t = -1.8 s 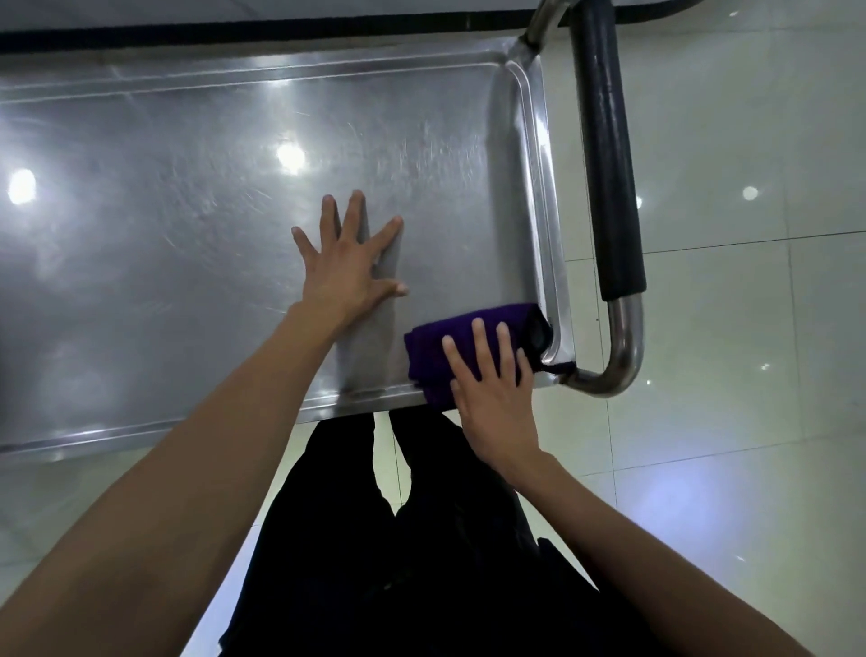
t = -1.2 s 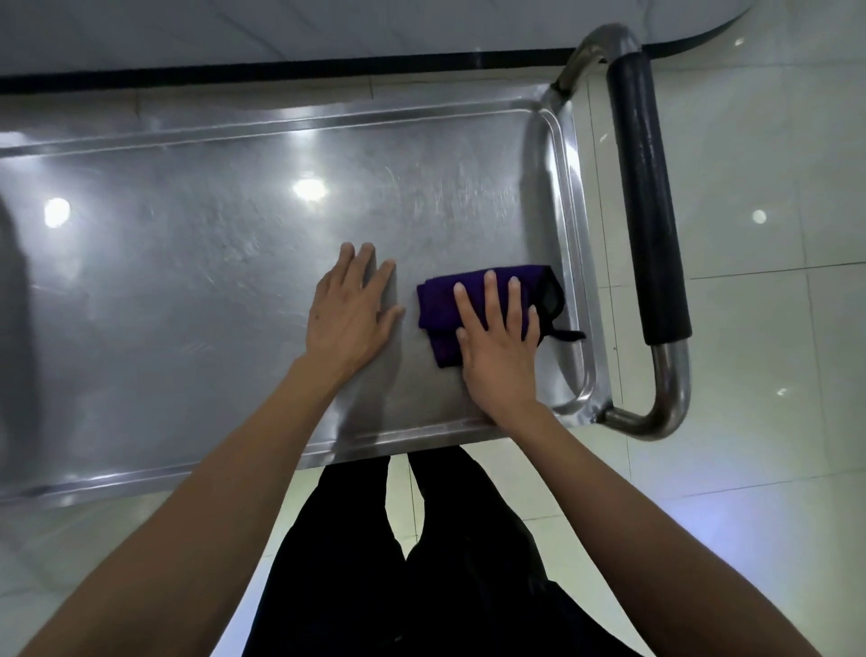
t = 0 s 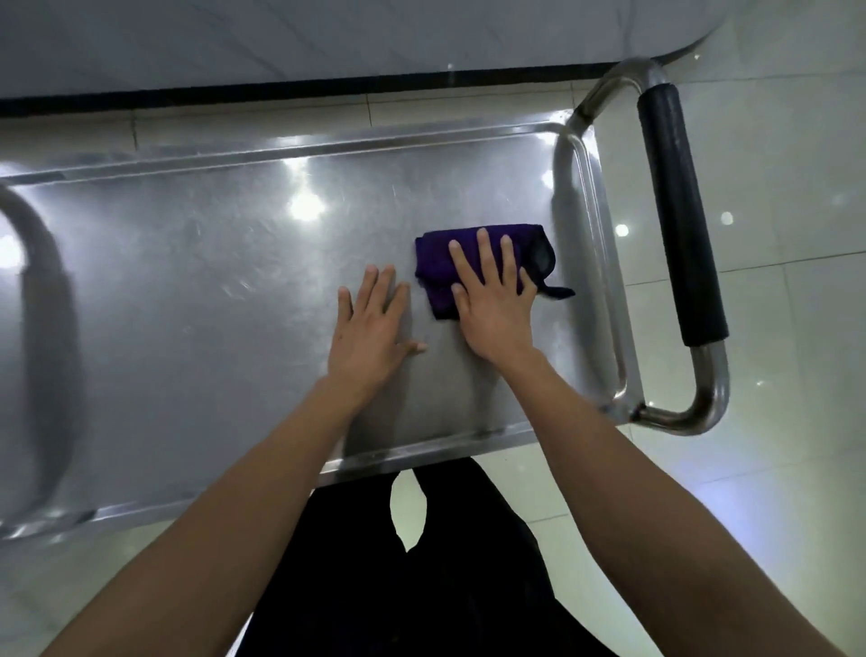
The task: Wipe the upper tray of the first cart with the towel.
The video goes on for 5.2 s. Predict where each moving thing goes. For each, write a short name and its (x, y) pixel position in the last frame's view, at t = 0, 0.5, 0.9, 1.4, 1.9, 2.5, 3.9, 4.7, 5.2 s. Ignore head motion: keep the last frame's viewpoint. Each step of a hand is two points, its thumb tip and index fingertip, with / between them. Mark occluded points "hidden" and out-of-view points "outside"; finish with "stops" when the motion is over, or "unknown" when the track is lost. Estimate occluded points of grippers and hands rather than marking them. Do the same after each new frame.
folded purple towel: (483, 264) (498, 407) (489, 379) (437, 221) (410, 147) (438, 390) (354, 174) (356, 301) (344, 446)
left hand: (423, 343)/(400, 280) (423, 345)/(387, 286) (399, 330)/(378, 288) (383, 346)/(352, 291) (370, 360)/(354, 287) (365, 368)/(343, 304) (295, 373)/(276, 310) (284, 375)/(267, 309) (266, 391)/(260, 328)
right hand: (461, 284)/(464, 243) (478, 435)/(479, 391) (465, 399)/(467, 358) (413, 237)/(415, 196) (384, 167)/(388, 126) (418, 418)/(418, 375) (326, 188)/(330, 146) (334, 328)/(328, 286) (321, 476)/(321, 429)

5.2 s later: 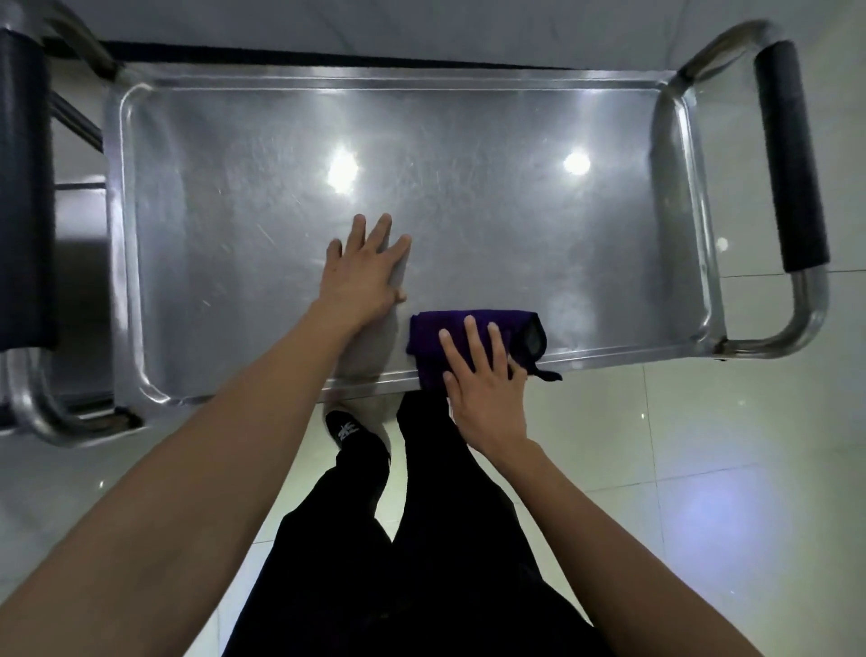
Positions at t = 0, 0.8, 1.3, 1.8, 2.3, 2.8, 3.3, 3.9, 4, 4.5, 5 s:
folded purple towel: (475, 347) (443, 186) (410, 75) (420, 216) (400, 355) (389, 278) (343, 93) (336, 151) (341, 193) (333, 369) (321, 303)
left hand: (402, 295)/(404, 235) (370, 265)/(349, 230) (369, 259)/(347, 223) (332, 282)/(327, 224) (329, 293)/(324, 237) (305, 265)/(293, 224) (302, 265)/(293, 225) (274, 281)/(273, 227) (261, 286)/(260, 233) (256, 292)/(258, 242) (231, 285)/(219, 249)
right hand: (452, 372)/(454, 331) (415, 204)/(416, 165) (379, 88)/(378, 50) (394, 241)/(392, 198) (374, 388)/(373, 344) (358, 297)/(359, 254) (311, 111)/(311, 71) (308, 172)/(305, 132) (314, 216)/(312, 175) (305, 407)/(303, 361) (287, 329)/(286, 282)

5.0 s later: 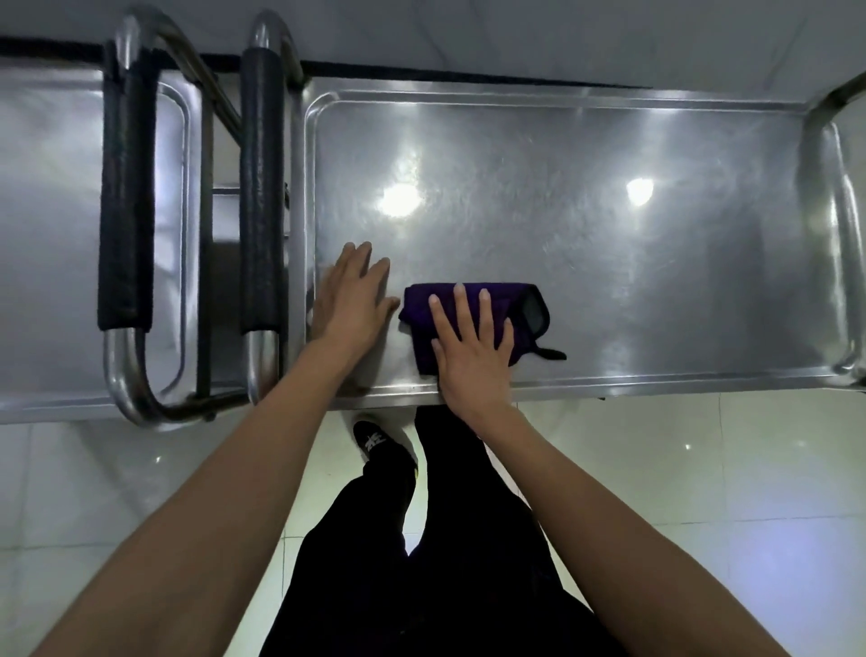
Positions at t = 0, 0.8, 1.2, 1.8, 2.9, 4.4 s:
folded purple towel: (474, 320) (412, 90) (396, 176) (403, 337) (385, 341) (398, 171)
left hand: (391, 297)/(382, 262) (390, 299)/(375, 260) (375, 325)/(357, 280) (352, 475)/(347, 448) (361, 393)/(352, 380) (395, 306)/(376, 272)
right hand: (438, 342)/(443, 298) (376, 107)/(372, 67) (366, 204)/(356, 166) (388, 377)/(367, 334) (384, 357)/(355, 335) (396, 186)/(375, 166)

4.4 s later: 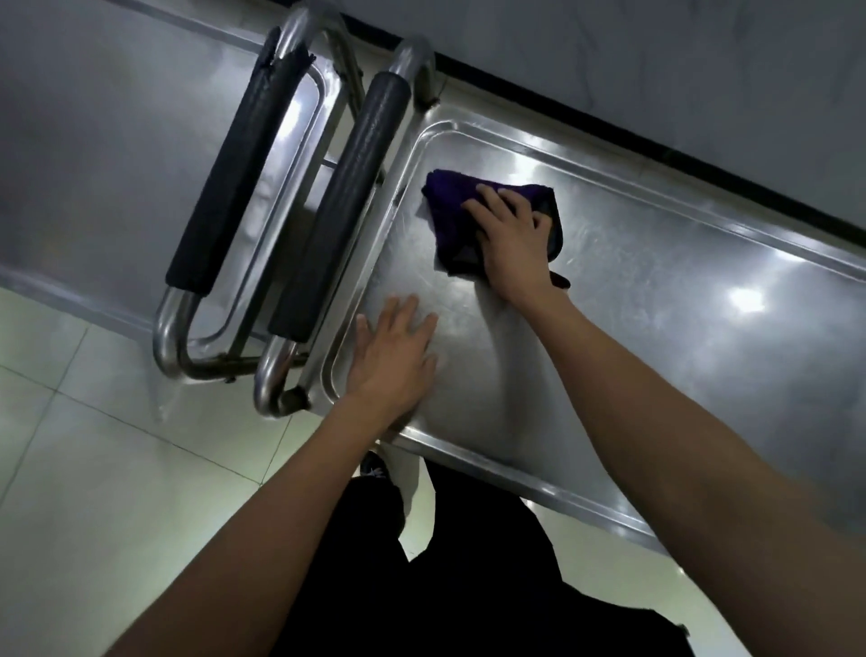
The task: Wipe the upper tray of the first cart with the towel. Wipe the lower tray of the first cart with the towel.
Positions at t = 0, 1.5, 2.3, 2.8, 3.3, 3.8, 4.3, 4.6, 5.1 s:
folded purple towel: (491, 221) (460, 499) (403, 566) (431, 427) (426, 403) (404, 384) (397, 379) (443, 400) (524, 435)
left hand: (433, 350)/(430, 309) (350, 551)/(363, 512) (325, 561)/(337, 530) (377, 441)/(383, 416) (368, 421)/(375, 405) (363, 424)/(369, 405) (365, 426)/(369, 403) (385, 429)/(379, 411) (435, 446)/(443, 427)
right hand: (483, 235)/(471, 207) (446, 527)/(444, 485) (402, 587)/(410, 558) (430, 442)/(439, 419) (412, 406)/(417, 384) (386, 387)/(388, 367) (383, 384)/(381, 366) (428, 402)/(430, 382) (513, 436)/(520, 417)

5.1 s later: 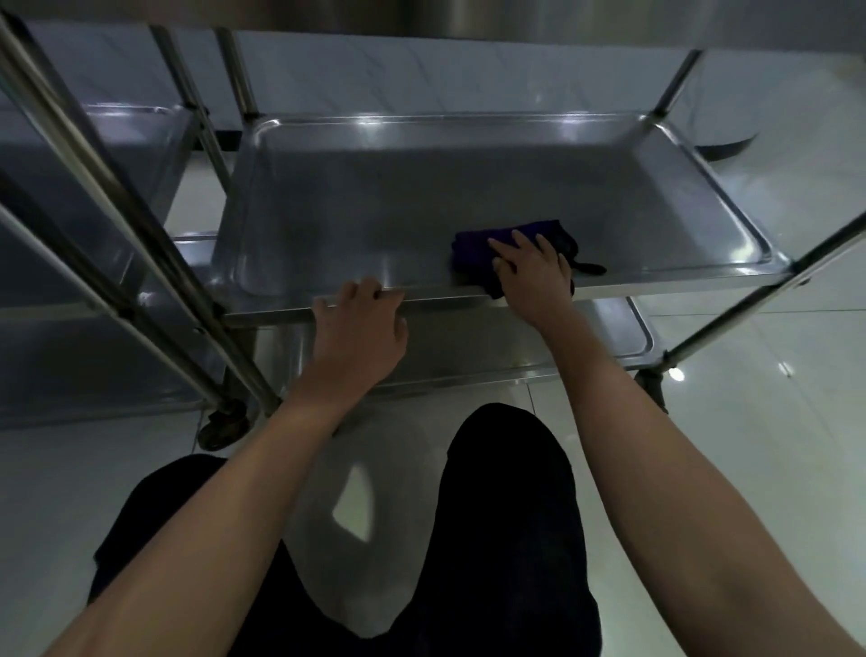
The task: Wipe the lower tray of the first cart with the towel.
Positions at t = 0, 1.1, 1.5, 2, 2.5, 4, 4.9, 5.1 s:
folded purple towel: (513, 255) (344, 240) (275, 240) (412, 236) (524, 232) (364, 195) (499, 204) (495, 228)
left hand: (398, 315)/(397, 290) (290, 326)/(284, 296) (290, 340)/(278, 299) (376, 300)/(362, 289) (430, 268)/(417, 265) (321, 276)/(306, 255) (404, 264)/(385, 248) (404, 264)/(384, 249)
right hand: (500, 259)/(493, 239) (322, 248)/(313, 232) (259, 249)/(246, 235) (399, 243)/(392, 227) (512, 232)/(506, 217) (349, 199)/(343, 185) (484, 209)/(477, 193) (480, 236)/(472, 218)

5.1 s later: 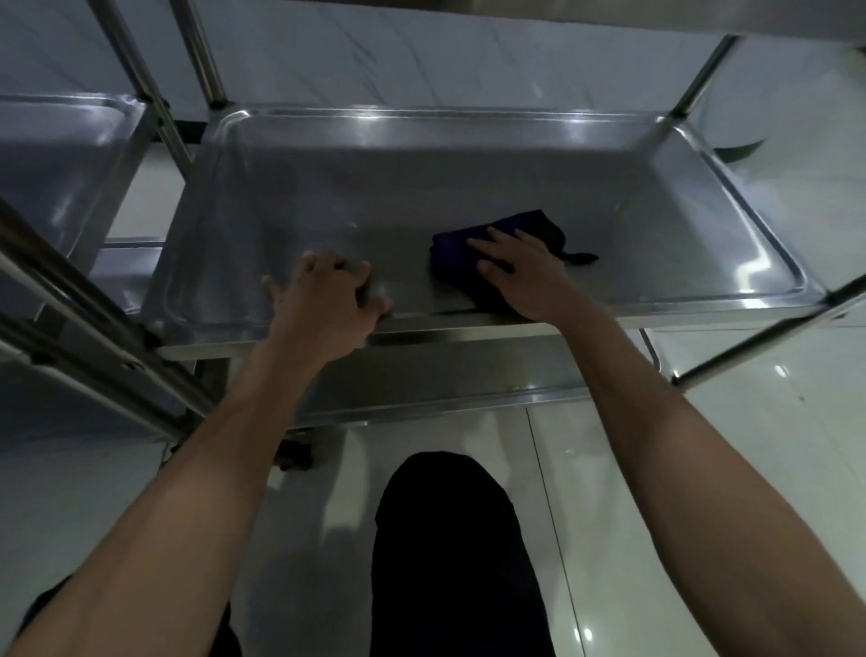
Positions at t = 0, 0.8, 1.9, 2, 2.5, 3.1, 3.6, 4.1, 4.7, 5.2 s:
folded purple towel: (497, 252) (493, 282) (598, 264) (625, 263) (732, 253) (760, 252) (725, 250) (549, 229) (599, 224) (745, 225)
left hand: (389, 296)/(366, 274) (426, 347)/(426, 308) (554, 301)/(543, 303) (590, 291)/(576, 295) (612, 283)/(590, 300) (605, 291)/(586, 304) (561, 287)/(542, 284) (540, 292)/(517, 287) (566, 296)/(561, 261) (630, 279)/(611, 270)
right hand: (479, 261)/(470, 238) (479, 286)/(479, 264) (588, 271)/(574, 247) (616, 269)/(600, 246) (724, 257)/(710, 235) (749, 257)/(736, 236) (708, 259)/(699, 230) (535, 240)/(516, 217) (592, 235)/(576, 213) (741, 227)/(729, 207)

